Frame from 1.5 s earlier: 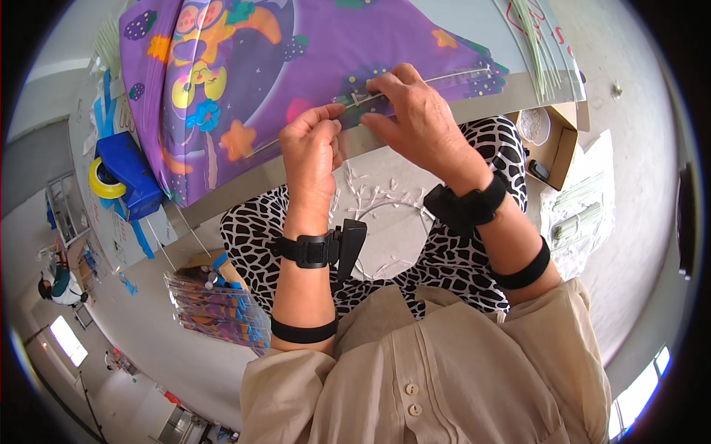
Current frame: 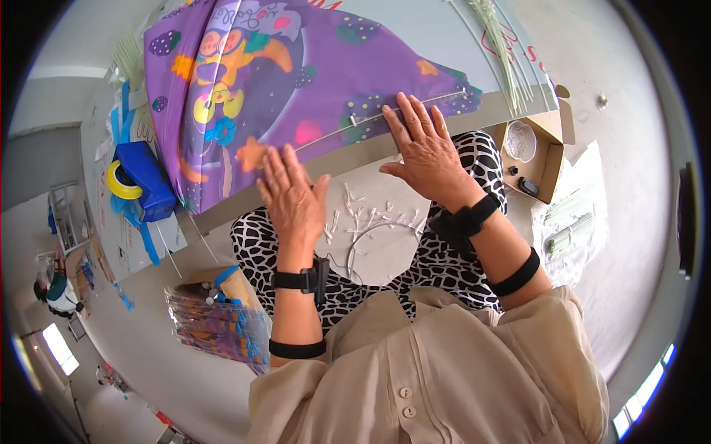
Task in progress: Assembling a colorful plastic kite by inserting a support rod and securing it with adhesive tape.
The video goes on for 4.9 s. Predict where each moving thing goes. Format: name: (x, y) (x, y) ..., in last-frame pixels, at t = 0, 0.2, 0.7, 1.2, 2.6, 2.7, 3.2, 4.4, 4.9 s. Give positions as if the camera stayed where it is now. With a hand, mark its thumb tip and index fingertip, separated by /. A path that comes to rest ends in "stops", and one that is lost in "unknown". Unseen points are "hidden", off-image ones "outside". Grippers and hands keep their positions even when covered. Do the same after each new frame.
purple cartoon kite sheet: (298, 91) (298, 91) (297, 95) (298, 97) (158, 84) (148, 92) hidden hidden hidden
left hand: (325, 177)/(285, 146) (304, 183)/(260, 160) (316, 185)/(291, 151) (330, 195)/(321, 153) (144, 143)/(145, 147) (142, 148)/(143, 153) (253, 106)/(253, 99) (259, 175)/(258, 167) (277, 161)/(279, 158)
right hand: (383, 165)/(389, 109) (417, 136)/(435, 89) (451, 117)/(455, 103) (456, 112)/(463, 102) (490, 61)/(495, 63) (487, 59)/(494, 63) (432, 74)/(432, 74) (363, 115)/(364, 113) (361, 122)/(358, 121)

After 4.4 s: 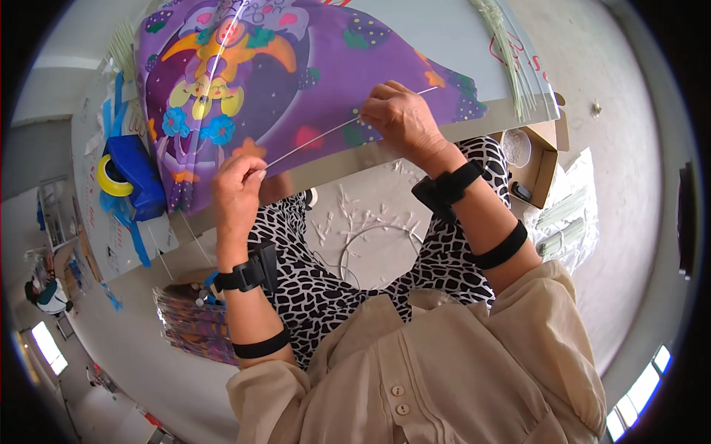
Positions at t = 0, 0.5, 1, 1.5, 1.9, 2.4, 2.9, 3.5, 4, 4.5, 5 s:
thin white rod with connector: (358, 119) (358, 128) (356, 135) (358, 135) (359, 133) (363, 133) (360, 134) (358, 134) (357, 134) (358, 134) (353, 137)
left hand: (259, 172)/(259, 165) (279, 158)/(281, 156) (283, 162)/(284, 158) (292, 159)/(293, 155) (296, 158)/(295, 155) (306, 155)/(310, 152) (307, 155)/(308, 151) (303, 155)/(307, 151) (306, 154)/(308, 148) (191, 227)/(189, 233) (232, 280)/(245, 282)
right hand: (370, 115)/(371, 114) (368, 122)/(365, 121) (369, 133)/(365, 131) (367, 132)/(367, 132) (368, 130)/(370, 131) (373, 131)/(372, 129) (370, 131)/(369, 129) (369, 131)/(370, 132) (367, 131)/(370, 131) (370, 132)/(367, 128) (218, 255)/(229, 254)

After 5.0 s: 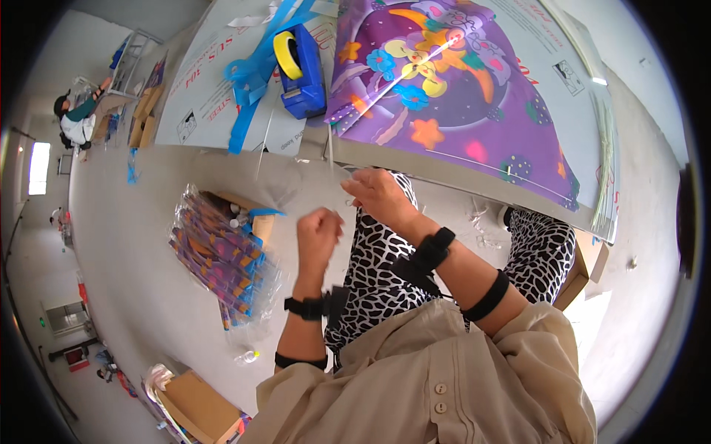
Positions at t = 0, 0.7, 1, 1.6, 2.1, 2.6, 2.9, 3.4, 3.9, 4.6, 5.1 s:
long clear tape strip: hidden hidden hidden (349, 256) (350, 218) (322, 195) hidden hidden hidden (500, 227) (506, 195)
left hand: (333, 217)/(342, 227) (289, 85)/(285, 92) (285, 73)/(277, 80) (353, 300)/(355, 308) (339, 314)/(337, 319) (344, 317)/(341, 320) (334, 325)/(331, 326) (324, 321)/(322, 324) (312, 326)/(307, 327) (384, 236)/(374, 235) (385, 170)/(381, 171)
right hand: (346, 187)/(352, 193) (340, 215)/(342, 223) (335, 211)/(337, 218) (334, 208)/(335, 216) (347, 137)/(350, 140) (303, 93)/(309, 100) (299, 107)/(303, 106) (303, 105)/(309, 109) (302, 119)/(306, 115) (608, 208)/(607, 208) (573, 214)/(574, 217)

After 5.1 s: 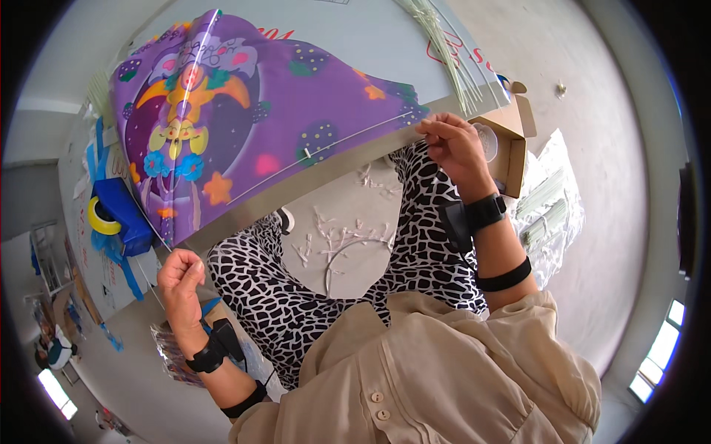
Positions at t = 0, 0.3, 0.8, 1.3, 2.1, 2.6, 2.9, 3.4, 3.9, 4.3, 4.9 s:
long clear tape strip: (311, 186) (307, 171) (308, 163) (309, 162) stops
left hand: (199, 261)/(197, 264) (198, 233)/(197, 236) (200, 217)/(198, 222) (203, 214)/(202, 218) (220, 207)/(219, 210) (226, 205)/(221, 209) (226, 204)/(221, 208) (227, 205)/(217, 209) (212, 210)/(205, 211) (310, 190)/(289, 157) (212, 224)/(184, 212)
right hand: (425, 121)/(428, 124) (418, 111)/(415, 112) (416, 110)/(416, 109) (414, 111)/(417, 110) (416, 106)/(422, 107) (417, 106)/(423, 108) (418, 106)/(423, 107) (421, 107)/(430, 108) (422, 108)/(427, 106) (336, 174)/(324, 138) (401, 156)/(416, 104)

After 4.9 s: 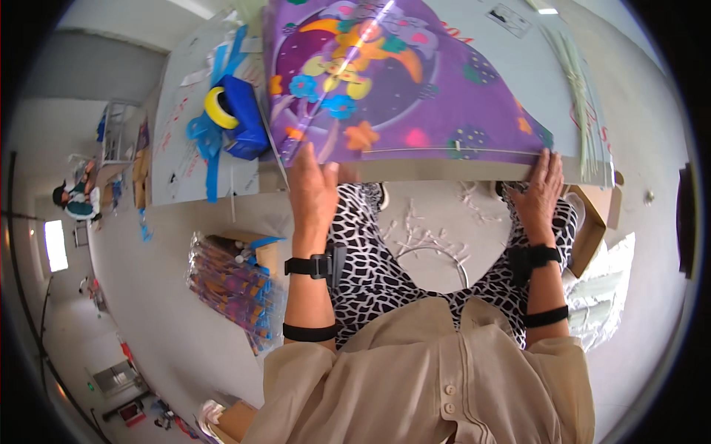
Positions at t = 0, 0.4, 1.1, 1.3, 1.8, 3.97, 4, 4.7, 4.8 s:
short clear tape piece: hidden hidden hidden hidden (223, 144) (447, 133) (447, 133) (416, 122) (411, 129)
left hand: (335, 166)/(313, 142) (226, 137)/(223, 142) (249, 160)/(247, 167) (221, 158)/(216, 159) (215, 140)/(209, 141) (450, 143)/(445, 136) (450, 143)/(445, 136) (426, 126)/(416, 104) (419, 132)/(418, 117)
right hand: (518, 188)/(548, 150) (486, 191)/(482, 175) (485, 186)/(482, 170) (484, 186)/(482, 171) (485, 185)/(482, 172) (481, 152)/(485, 149) (478, 151)/(483, 148) (465, 151)/(478, 148) (462, 147)/(478, 145)

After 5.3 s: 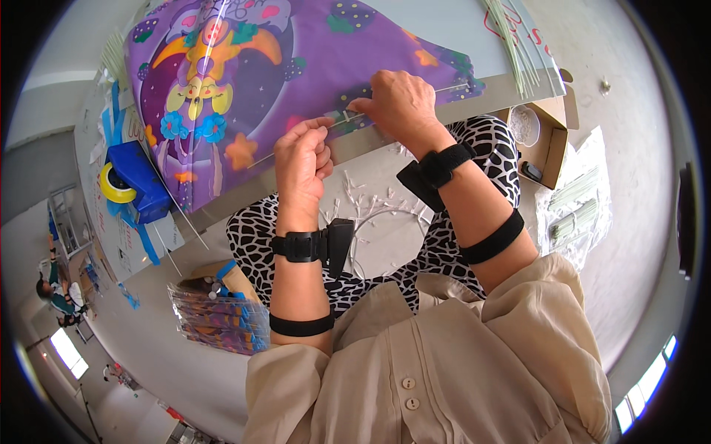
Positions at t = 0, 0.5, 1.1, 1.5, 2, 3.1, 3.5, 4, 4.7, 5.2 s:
thin white rod with connector: (347, 119) (347, 119) (346, 117) (346, 117) (346, 117) (347, 116) (345, 111) (338, 110) (340, 107) (347, 98)
left hand: (322, 129)/(330, 124) (325, 131)/(333, 125) (322, 138)/(316, 121) (360, 149)/(331, 115) (355, 163)/(329, 114) (270, 175)/(251, 155) (283, 166)/(259, 136) (334, 124)/(303, 99) (310, 129)/(305, 111) (282, 142)/(281, 131)
right hand: (355, 106)/(381, 99) (354, 105)/(382, 101) (349, 127)/(381, 105) (351, 125)/(380, 104) (349, 157)/(349, 103) (466, 69)/(472, 65) (470, 59)/(475, 61) (478, 35)/(487, 52) (462, 27)/(486, 1) (420, 73)/(417, 69)

